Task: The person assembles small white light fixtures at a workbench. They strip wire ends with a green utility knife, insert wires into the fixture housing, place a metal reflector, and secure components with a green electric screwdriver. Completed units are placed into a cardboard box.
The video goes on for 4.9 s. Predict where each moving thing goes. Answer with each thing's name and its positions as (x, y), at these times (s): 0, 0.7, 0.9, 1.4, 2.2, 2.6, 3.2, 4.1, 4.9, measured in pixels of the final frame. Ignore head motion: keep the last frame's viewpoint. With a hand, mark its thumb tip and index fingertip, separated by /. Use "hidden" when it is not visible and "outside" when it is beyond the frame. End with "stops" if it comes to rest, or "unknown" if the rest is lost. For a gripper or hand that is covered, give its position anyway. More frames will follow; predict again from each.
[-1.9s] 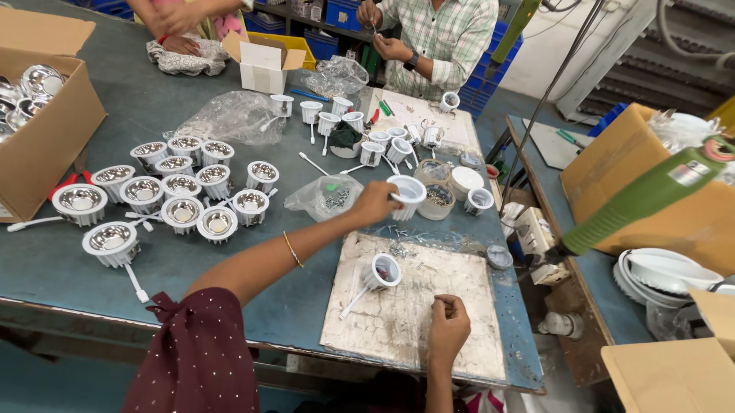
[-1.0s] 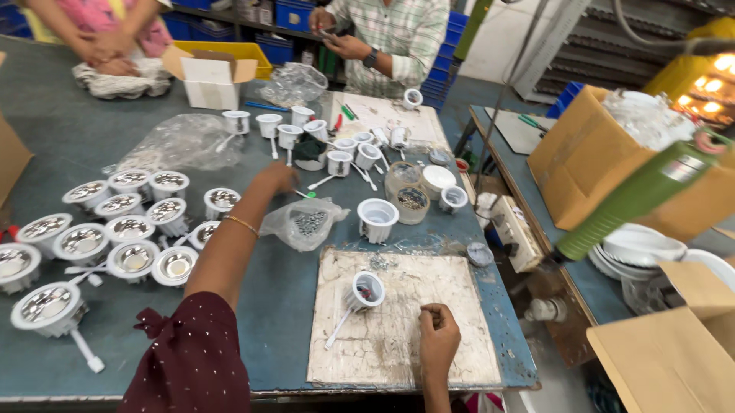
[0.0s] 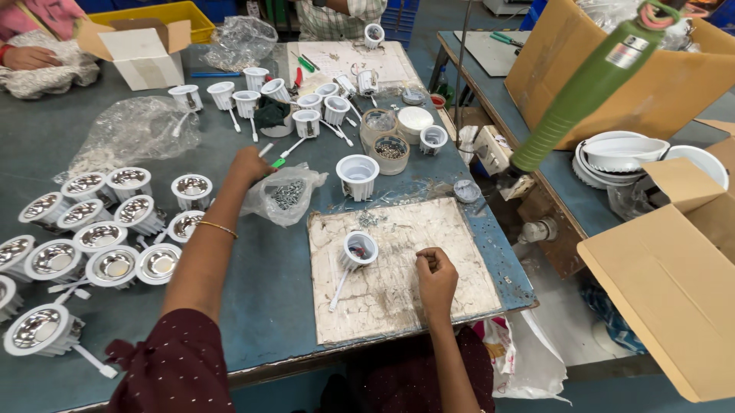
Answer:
green utility knife: (276, 165) (351, 189) (375, 272) (393, 315) (388, 368) (416, 346) (422, 350) (399, 355) (400, 363)
short white connector cable: (263, 153) (323, 178) (346, 278) (361, 310) (375, 303) (391, 320) (401, 333) (401, 336) (400, 345)
left hand: (286, 169)/(266, 164) (339, 194)/(340, 192) (370, 282)/(372, 278) (383, 325)/(384, 324) (381, 317)/(383, 320) (380, 331)/(370, 351) (385, 343)/(390, 347) (388, 344)/(389, 343) (389, 353)/(387, 351)
right hand: (421, 258)/(418, 255) (419, 256)/(416, 251) (407, 285)/(399, 278) (399, 321)/(396, 314) (389, 352)/(382, 350) (426, 347)/(418, 337) (434, 345)/(425, 339) (395, 362)/(399, 363) (397, 372)/(402, 370)

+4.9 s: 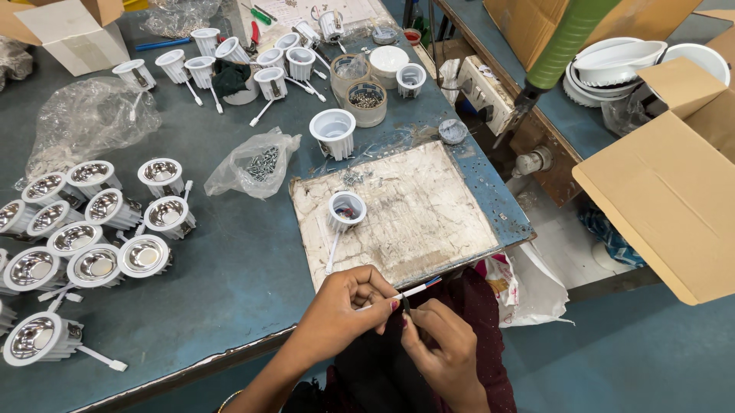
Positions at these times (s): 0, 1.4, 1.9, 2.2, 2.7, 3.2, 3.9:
green utility knife: (408, 311) (409, 317) (410, 318) (411, 317) (408, 307) (409, 308) (411, 335)
short white connector cable: (402, 295) (397, 305) (397, 306) (398, 305) (392, 296) (392, 298) (395, 312)
left hand: (395, 304)/(393, 302) (398, 310)/(397, 306) (396, 312)/(400, 308) (399, 312)/(400, 307) (394, 302)/(397, 298) (395, 303)/(398, 297) (401, 321)/(401, 315)

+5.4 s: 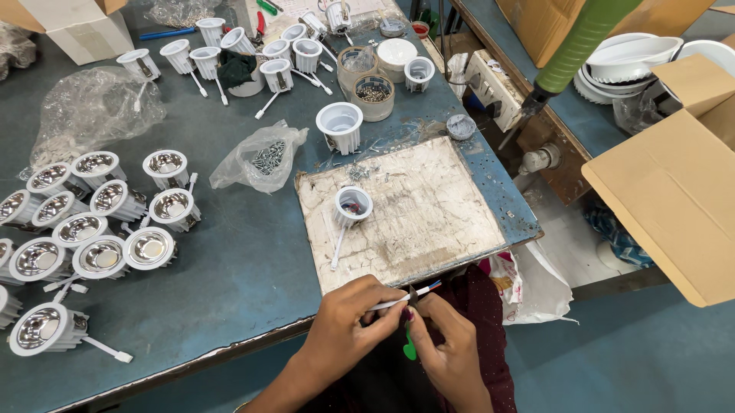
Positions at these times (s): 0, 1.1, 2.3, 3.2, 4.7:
green utility knife: (411, 325) (410, 322) (439, 219) stops
short white connector cable: (399, 301) (399, 302) (380, 254) (411, 293) (407, 298)
left hand: (400, 312)/(400, 294) (397, 310)/(396, 308) (371, 263)/(382, 269) (398, 298)/(394, 283) (397, 303)/(391, 292)
right hand: (409, 314)/(414, 316) (409, 313)/(415, 317) (446, 203)/(454, 193) (409, 295)/(410, 276) (410, 301)/(414, 286)

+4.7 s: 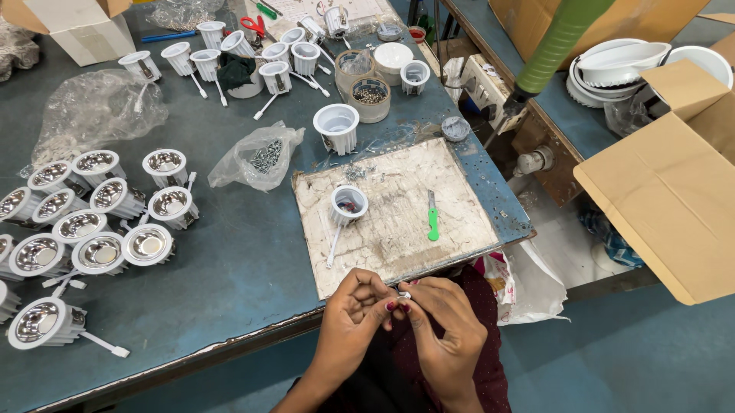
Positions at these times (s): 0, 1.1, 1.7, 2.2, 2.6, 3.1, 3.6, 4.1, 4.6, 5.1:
large white fixture housing: (336, 127) (336, 127) (336, 127) (336, 127) (336, 127) (336, 127) (337, 127) (338, 125) (379, 152) (390, 250)
short white connector cable: (402, 296) (366, 318) hidden hidden hidden (388, 298) (441, 291) (451, 292) (456, 281) (438, 288)
left hand: (392, 300)/(386, 290) (354, 323)/(363, 314) unknown
right hand: (405, 298)/(409, 283) (374, 317)/(375, 315) (374, 368)/(366, 362) unknown

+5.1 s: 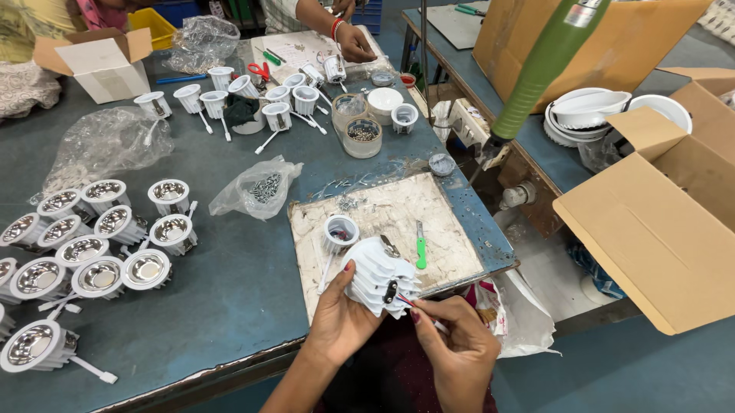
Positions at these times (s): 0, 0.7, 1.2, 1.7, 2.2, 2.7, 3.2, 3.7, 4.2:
large white fixture housing: (379, 276) (380, 283) (375, 284) (361, 287) (371, 306) (366, 322) (363, 327) (373, 319) (360, 304)
short white connector cable: (427, 317) (425, 311) (418, 314) (408, 314) (410, 322) (407, 338) (400, 354) (383, 316) (367, 279)
left hand: (349, 264)/(370, 255) (349, 272)/(376, 262) (345, 275)/(369, 263) (341, 287)/(348, 253) (354, 313)/(342, 257) (363, 345)/(348, 268) (351, 349)/(342, 278) (379, 337)/(380, 284) (376, 314)/(378, 280)
right hand: (418, 316)/(421, 304) (412, 304)/(421, 295) (406, 305)/(414, 297) (418, 329)/(402, 298) (407, 323)/(411, 312) (415, 338)/(420, 326) (403, 353)/(407, 341) (436, 325)/(435, 315) (421, 283)/(423, 268)

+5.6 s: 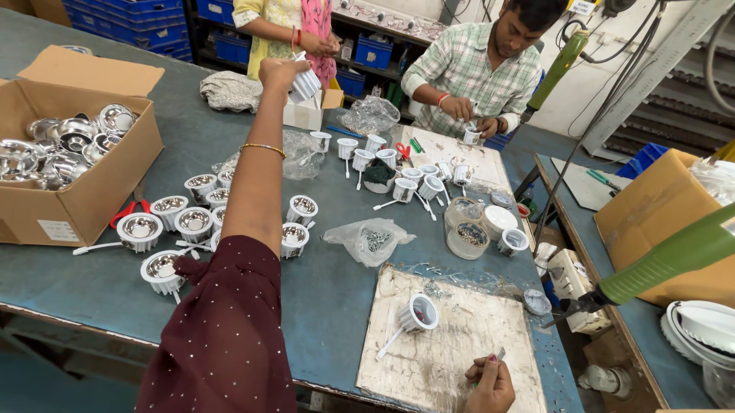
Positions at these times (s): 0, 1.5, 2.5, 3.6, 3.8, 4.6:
green utility knife: (491, 367) (488, 379) (483, 374) (469, 369) stops
small white wired fixture housing: (419, 314) (419, 314) (419, 314) (377, 345) (377, 350) (363, 342)
right hand: (495, 354)/(477, 359) (487, 376)/(473, 378) (477, 373)/(460, 381) outside outside outside

